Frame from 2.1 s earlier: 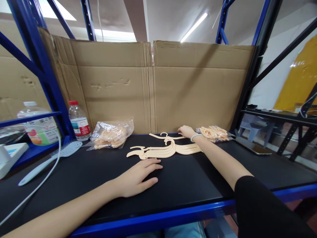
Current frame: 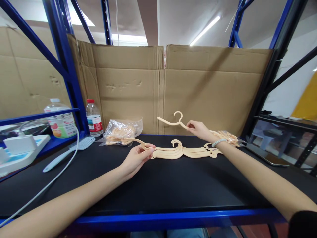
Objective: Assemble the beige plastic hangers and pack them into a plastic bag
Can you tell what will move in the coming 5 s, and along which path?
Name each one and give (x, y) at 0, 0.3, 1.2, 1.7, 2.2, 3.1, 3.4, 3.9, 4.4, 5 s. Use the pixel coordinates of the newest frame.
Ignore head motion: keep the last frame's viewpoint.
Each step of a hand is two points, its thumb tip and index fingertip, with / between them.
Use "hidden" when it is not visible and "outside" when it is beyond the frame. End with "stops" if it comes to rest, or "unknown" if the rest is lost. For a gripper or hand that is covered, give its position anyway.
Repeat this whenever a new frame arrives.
beige folding plastic hanger: (179, 123) (186, 132) (189, 146) (189, 149) (186, 147) (183, 148) (182, 152) (183, 153) (183, 153) (177, 144)
beige folding plastic hanger: (183, 153) (183, 153) (183, 153) (183, 153) (183, 153) (183, 153) (183, 153) (183, 153) (186, 151) (179, 142)
stack of beige plastic hangers: (181, 149) (181, 149) (181, 149) (181, 149) (181, 149) (181, 149) (181, 149) (181, 149) (184, 148) (177, 139)
small beige hanger end piece: (140, 142) (139, 144) (146, 144) (145, 146) (141, 145) (143, 157) (141, 157) (143, 155) (142, 154) (142, 145)
left hand: (155, 150)/(154, 148) (155, 149)/(154, 149) (156, 155)/(152, 155) (156, 157)/(149, 155) (155, 155)/(147, 153) (166, 185)/(171, 187) (165, 183)/(173, 181) (165, 182)/(174, 175) (164, 179)/(171, 162) (165, 161)/(165, 146)
right hand: (188, 129)/(187, 129) (193, 140)/(192, 141) (195, 151)/(192, 151) (194, 155)/(190, 153) (192, 155)/(187, 150) (190, 154)/(187, 153) (191, 159)/(189, 161) (190, 159)/(188, 152) (189, 159)/(188, 147) (181, 146)/(182, 139)

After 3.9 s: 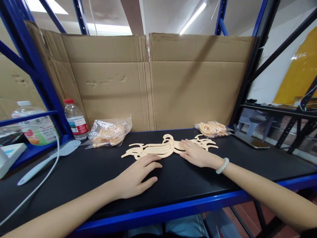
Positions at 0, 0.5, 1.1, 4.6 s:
beige folding plastic hanger: (173, 148) (173, 148) (168, 139) (169, 138)
beige folding plastic hanger: (172, 146) (173, 146) (168, 137) (169, 137)
stack of beige plastic hangers: (170, 143) (172, 143) (166, 135) (168, 135)
small beige hanger end piece: (131, 154) (131, 154) (131, 144) hidden
left hand: (155, 179)/(165, 170) (156, 176)/(162, 158) (157, 158)/(156, 143) (156, 149)/(157, 137)
right hand: (181, 153)/(179, 146) (180, 152)/(180, 141) (173, 141)/(173, 134) (173, 141)/(173, 133)

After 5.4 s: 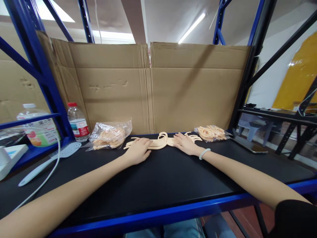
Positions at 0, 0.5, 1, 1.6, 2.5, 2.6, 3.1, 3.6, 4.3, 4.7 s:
beige folding plastic hanger: (167, 143) (167, 144) (167, 144) (168, 146) (172, 130) (171, 132) (166, 137) (164, 136) (165, 136) (165, 143)
small beige hanger end piece: (127, 147) (132, 150) (132, 149) (132, 149) (134, 142) (134, 143) hidden hidden hidden hidden
left hand: (151, 149)/(153, 143) (157, 165)/(163, 160) (158, 171)/(163, 160) (158, 170)/(164, 160) (147, 149)/(145, 146) (146, 148)/(143, 145) (152, 152)/(154, 146) (151, 151)/(152, 146) (151, 153)/(152, 147) (151, 149)/(147, 143)
right hand: (174, 144)/(173, 137) (177, 154)/(173, 153) (193, 145)/(190, 145) (186, 148)/(185, 150) (186, 141)/(183, 140) (186, 142)/(183, 141) (185, 146)/(181, 146) (184, 143)/(184, 145) (185, 145)/(182, 140) (185, 143)/(181, 139)

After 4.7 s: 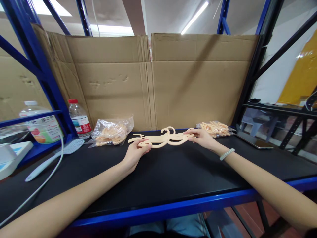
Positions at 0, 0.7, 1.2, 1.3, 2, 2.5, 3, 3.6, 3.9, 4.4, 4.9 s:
beige folding plastic hanger: (167, 139) (168, 161) (166, 163) (165, 163) (165, 162) (166, 161) (165, 159) stops
left hand: (154, 146)/(149, 140) (165, 151)/(162, 149) (165, 152)/(163, 149) (165, 151)/(162, 149) (162, 151)/(159, 149) (163, 154)/(160, 146) (160, 158)/(162, 150) (156, 158)/(161, 151) (156, 158)/(161, 151) (152, 157)/(159, 152) (151, 157)/(159, 154)
right hand: (188, 139)/(184, 136) (174, 152)/(175, 151) (173, 157)/(169, 154) (173, 158)/(169, 155) (172, 156)/(170, 152) (173, 164)/(163, 151) (173, 164)/(166, 153) (175, 161)/(167, 156) (175, 165)/(167, 155) (185, 153)/(178, 156) (183, 158)/(175, 158)

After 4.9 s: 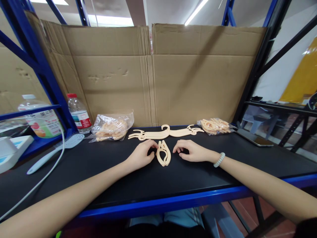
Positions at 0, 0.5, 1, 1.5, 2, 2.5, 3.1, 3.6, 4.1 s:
beige folding plastic hanger: (169, 134) (169, 134) (169, 134) (169, 134) (169, 134) (170, 136) (175, 121) (169, 129) (167, 130)
left hand: (151, 153)/(159, 150) (154, 152)/(159, 150) (152, 152)/(157, 150) (152, 152)/(157, 150) (152, 153)/(157, 152) (152, 153)/(155, 151) (154, 149)/(156, 145) (153, 146)/(152, 135) (154, 144)/(156, 140)
right hand: (182, 154)/(175, 154) (179, 153)/(173, 153) (187, 145)/(182, 144) (188, 146)/(183, 143) (192, 138)/(185, 131) (187, 138)/(188, 139) (192, 131)/(192, 130) (189, 136)/(187, 137) (189, 135)/(188, 136)

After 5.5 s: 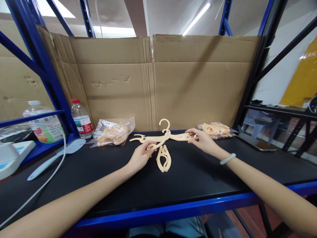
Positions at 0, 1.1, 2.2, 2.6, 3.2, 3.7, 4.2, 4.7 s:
beige folding plastic hanger: (164, 161) (164, 161) (164, 161) (164, 161) (164, 161) (163, 159) (161, 155) (159, 154)
beige folding plastic hanger: (167, 133) (170, 158) (169, 159) (168, 162) (179, 155) (176, 158) (174, 156) (172, 154)
left hand: (155, 148)/(157, 144) (163, 150)/(162, 146) (163, 150)/(164, 147) (165, 152)/(164, 148) (164, 159)/(166, 153) (166, 172)/(168, 166) (163, 167)/(168, 162) (162, 165)/(165, 161)
right hand: (189, 140)/(185, 134) (178, 158)/(172, 156) (178, 162)/(172, 162) (178, 168)/(169, 166) (178, 154)/(182, 157) (180, 172)/(175, 159) (177, 169)/(172, 155) (176, 165)/(171, 159)

